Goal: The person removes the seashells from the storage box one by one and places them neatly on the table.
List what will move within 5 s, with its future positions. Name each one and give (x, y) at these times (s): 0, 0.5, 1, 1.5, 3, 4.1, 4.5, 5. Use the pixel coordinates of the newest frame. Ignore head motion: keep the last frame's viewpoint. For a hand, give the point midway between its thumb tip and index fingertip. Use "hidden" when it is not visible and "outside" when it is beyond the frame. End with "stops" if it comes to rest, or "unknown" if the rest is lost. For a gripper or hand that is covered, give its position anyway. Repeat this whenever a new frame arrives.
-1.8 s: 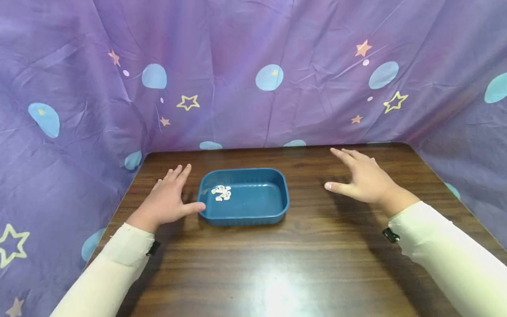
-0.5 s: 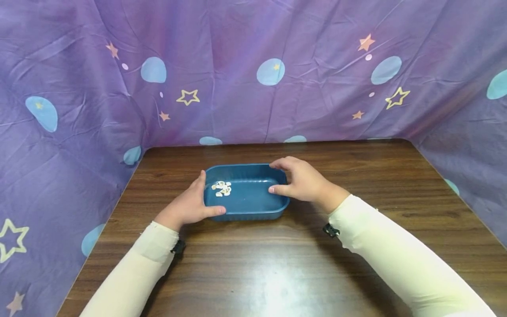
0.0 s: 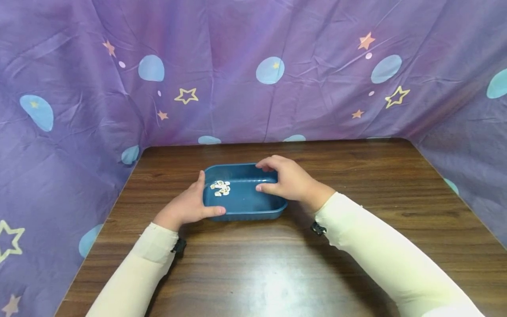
right hand: (264, 178) (250, 177) (241, 175) (232, 178) (233, 194) (239, 198) stops

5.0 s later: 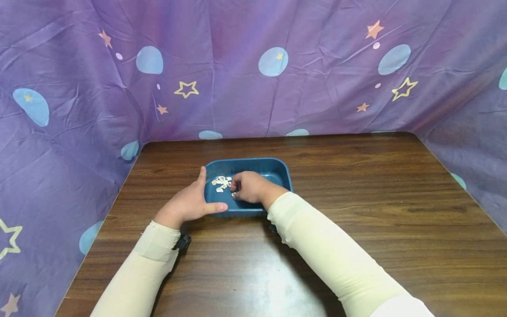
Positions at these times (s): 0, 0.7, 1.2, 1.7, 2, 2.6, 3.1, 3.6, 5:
small white seashell: (234, 195) (234, 194) (234, 194) (233, 195) (234, 194) (231, 190) (229, 184) (234, 175) (294, 161)
right hand: (241, 194) (243, 193) (242, 194) (242, 194) (242, 194) (239, 190) (236, 183) (243, 176) (301, 162)

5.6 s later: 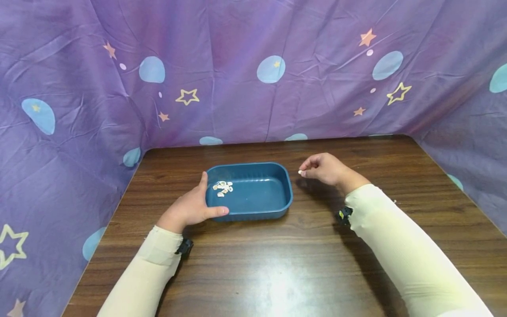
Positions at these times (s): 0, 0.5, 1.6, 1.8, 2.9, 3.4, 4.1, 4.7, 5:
small white seashell: (300, 173) (299, 180) stops
right hand: (307, 173) (306, 180) (301, 172) (293, 167) (240, 177) (230, 183) (227, 194) (230, 199) (233, 201)

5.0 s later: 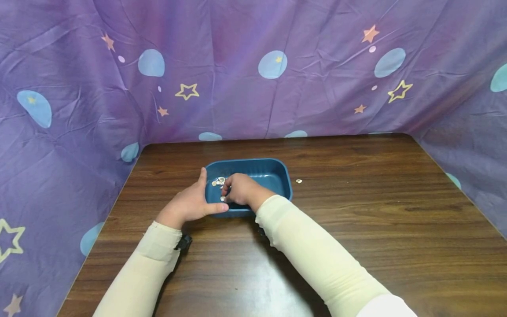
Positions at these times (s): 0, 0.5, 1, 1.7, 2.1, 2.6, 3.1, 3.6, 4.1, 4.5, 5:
small white seashell: (223, 199) (224, 197) (225, 197) (224, 196) (224, 189) (236, 178) (271, 160) (298, 159) (310, 169) (308, 178) (306, 180)
right hand: (232, 198) (233, 196) (233, 197) (233, 196) (232, 189) (244, 179) (277, 162) (304, 160) (315, 170) (314, 178) (312, 182)

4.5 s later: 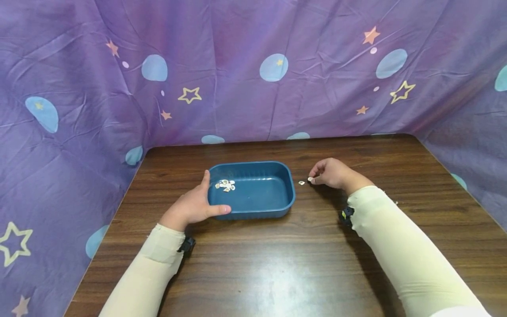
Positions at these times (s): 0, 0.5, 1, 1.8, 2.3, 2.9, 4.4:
right hand: (316, 180) (315, 183) (309, 171) (266, 171) (248, 175) (237, 185) (239, 195)

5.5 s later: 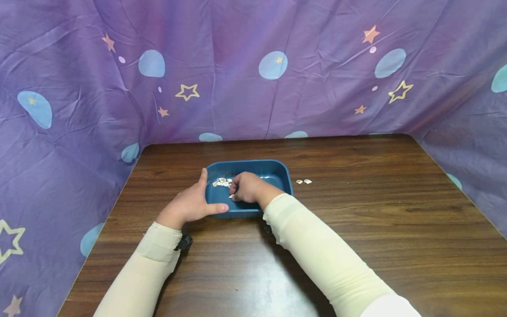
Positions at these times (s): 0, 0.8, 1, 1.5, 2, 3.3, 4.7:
small white seashell: (232, 196) (233, 196) (232, 195) (230, 188) (240, 179) (314, 169) (316, 181)
right hand: (241, 196) (241, 196) (241, 196) (239, 189) (249, 180) (320, 170) (317, 173)

